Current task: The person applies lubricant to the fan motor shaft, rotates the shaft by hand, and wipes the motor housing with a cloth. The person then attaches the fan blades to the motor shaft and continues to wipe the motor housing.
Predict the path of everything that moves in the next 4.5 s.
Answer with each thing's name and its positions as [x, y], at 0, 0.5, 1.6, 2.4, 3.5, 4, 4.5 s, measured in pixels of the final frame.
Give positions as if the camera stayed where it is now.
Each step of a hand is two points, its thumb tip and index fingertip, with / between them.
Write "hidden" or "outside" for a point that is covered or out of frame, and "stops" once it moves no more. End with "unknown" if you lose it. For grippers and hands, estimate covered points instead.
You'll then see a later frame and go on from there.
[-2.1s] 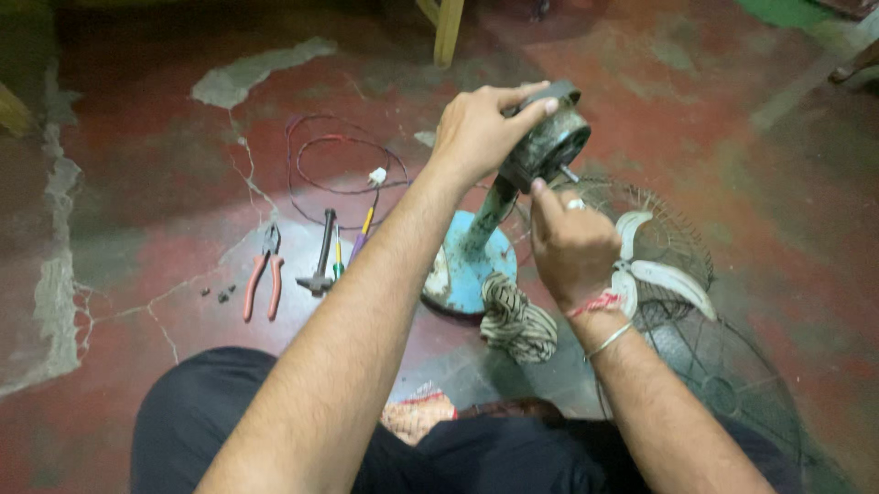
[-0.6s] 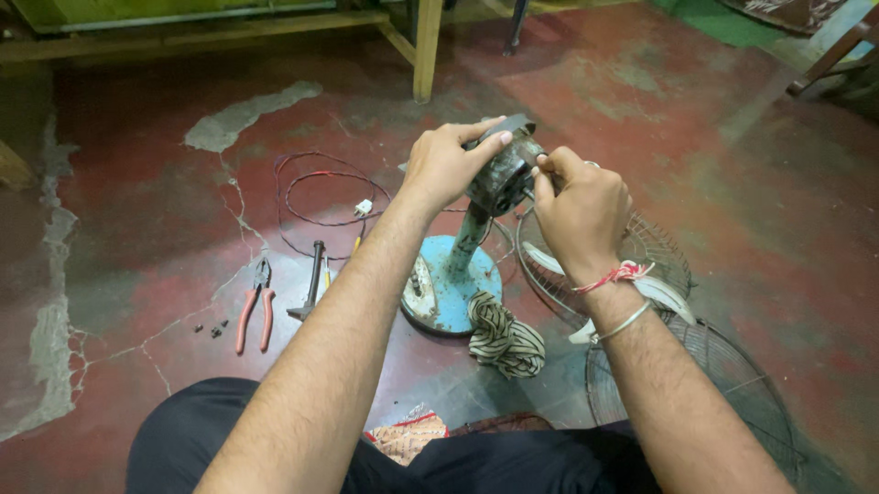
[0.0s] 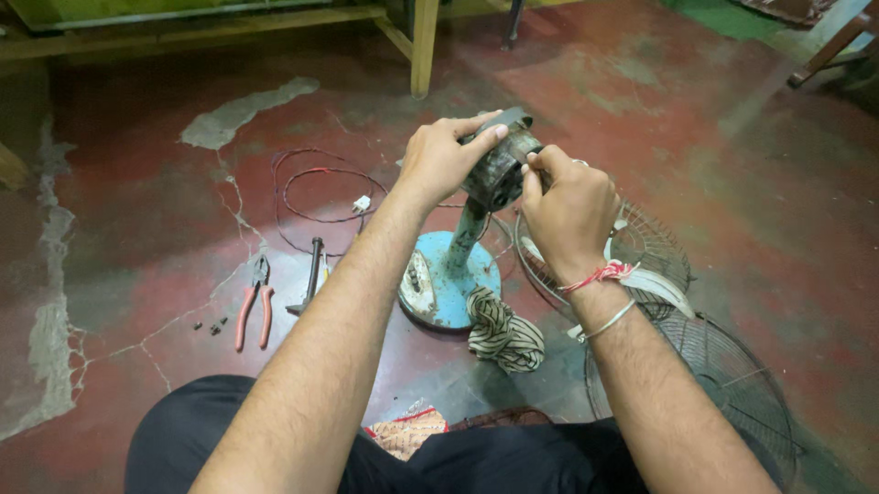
striped cloth rag: [504, 333] [504, 333] [504, 333] [519, 341] [533, 267] [520, 199] [524, 162]
thin flat metal strip: [512, 191] [504, 192] [392, 323] [398, 348] stops
fan motor on blue stand: [496, 172] [499, 173] [476, 222] [476, 222] [476, 222] [488, 174] [483, 180]
left hand: [501, 136]/[494, 119] [495, 138]/[493, 120] [388, 308]/[379, 307] [400, 318]/[378, 309] [505, 220]/[495, 218] [501, 122]/[480, 110] [505, 133]/[490, 126]
right hand: [524, 172]/[530, 169] [509, 208]/[515, 201] [404, 329]/[406, 317] [458, 301]/[461, 298] [608, 219]/[584, 207] [523, 142]/[537, 130] [512, 175]/[509, 159]

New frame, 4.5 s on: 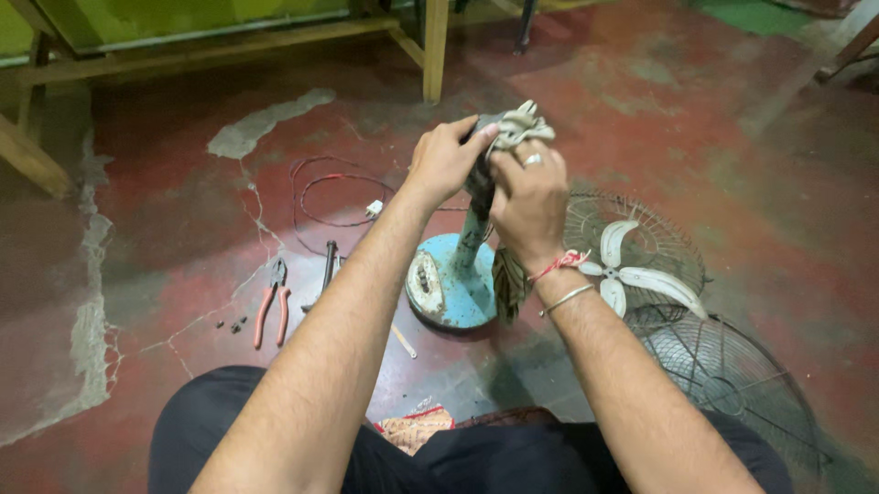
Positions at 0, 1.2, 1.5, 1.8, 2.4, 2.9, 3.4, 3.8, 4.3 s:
striped cloth rag: [514, 158] [513, 234] [514, 230] [507, 178] [479, 236] [516, 238] [523, 190] stops
fan motor on blue stand: [482, 178] [483, 177] [498, 174] [479, 183] [481, 188] [496, 174] [498, 177] [502, 182] [505, 172]
left hand: [492, 130]/[481, 125] [480, 124]/[482, 115] [481, 124]/[481, 115] [478, 122]/[480, 114] [479, 124]/[481, 116] [482, 124]/[484, 103] [511, 152]/[459, 89] [514, 155]/[475, 96] [514, 153]/[481, 103]
right hand: [497, 169]/[493, 154] [501, 161]/[495, 136] [540, 166]/[539, 138] [484, 164]/[493, 133] [485, 159]/[497, 132] [538, 170]/[543, 157] [498, 101]/[493, 90] [515, 114]/[503, 110] [526, 123]/[511, 116]

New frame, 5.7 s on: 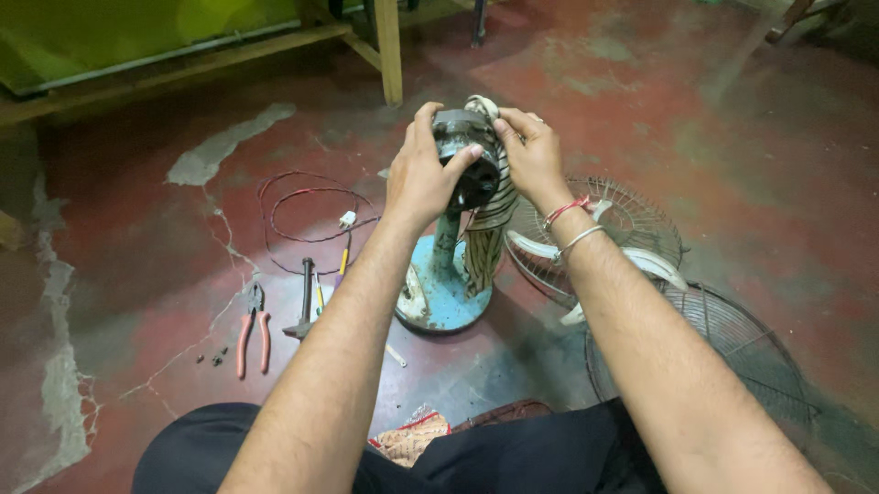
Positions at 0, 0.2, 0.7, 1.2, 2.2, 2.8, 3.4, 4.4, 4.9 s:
striped cloth rag: [494, 206] [493, 219] [477, 156] [489, 242] [441, 117] [413, 173] [416, 217] [438, 151] [440, 180]
fan motor on blue stand: [468, 167] [467, 174] [455, 178] [456, 167] [465, 163] [469, 161] [466, 160] [471, 160] [476, 140]
left hand: [477, 151]/[434, 104] [477, 158]/[436, 111] [467, 177]/[437, 118] [451, 162]/[425, 137] [436, 113]/[439, 108] [432, 105]/[449, 123] [410, 130]/[405, 141] [427, 157]/[422, 138] [455, 168]/[437, 160]
right hand: [497, 128]/[495, 118] [506, 151]/[507, 147] [471, 154]/[463, 135] [504, 194]/[503, 180] [447, 172]/[499, 128] [446, 171]/[499, 130] [443, 172]/[499, 132] [443, 180]/[504, 130] [459, 205]/[475, 155]

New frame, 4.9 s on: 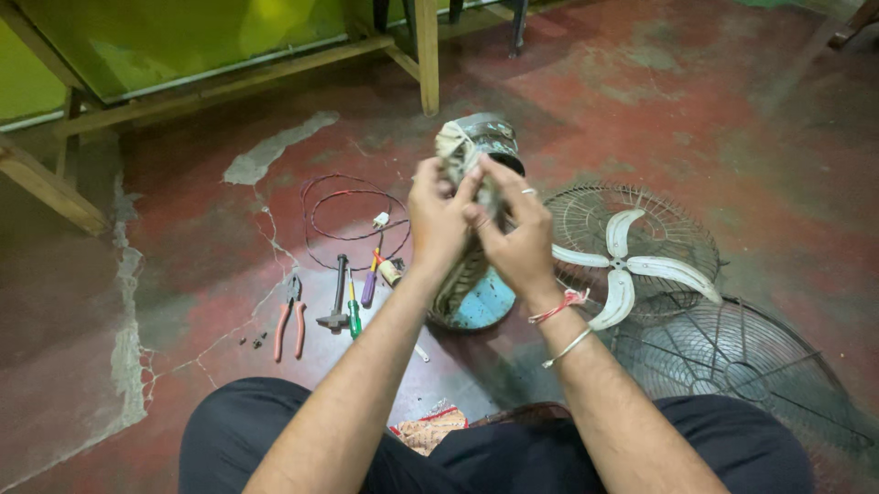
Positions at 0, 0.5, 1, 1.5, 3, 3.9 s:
striped cloth rag: [463, 185] [533, 157] [526, 157] [542, 228] [526, 340] [526, 340]
small oil bottle with red nozzle: [390, 272] hidden hidden hidden [380, 263] [326, 272]
fan motor on blue stand: [492, 148] [489, 179] stops
left hand: [473, 175]/[458, 167] [499, 166]/[456, 121] [503, 159]/[464, 117] [469, 170]/[432, 124] [387, 264]/[374, 273] [318, 273]/[313, 275]
right hand: [475, 210]/[490, 163] [527, 111]/[517, 84] [532, 166]/[529, 141] [575, 205]/[571, 183] [391, 273]/[397, 268] [338, 292]/[336, 269]

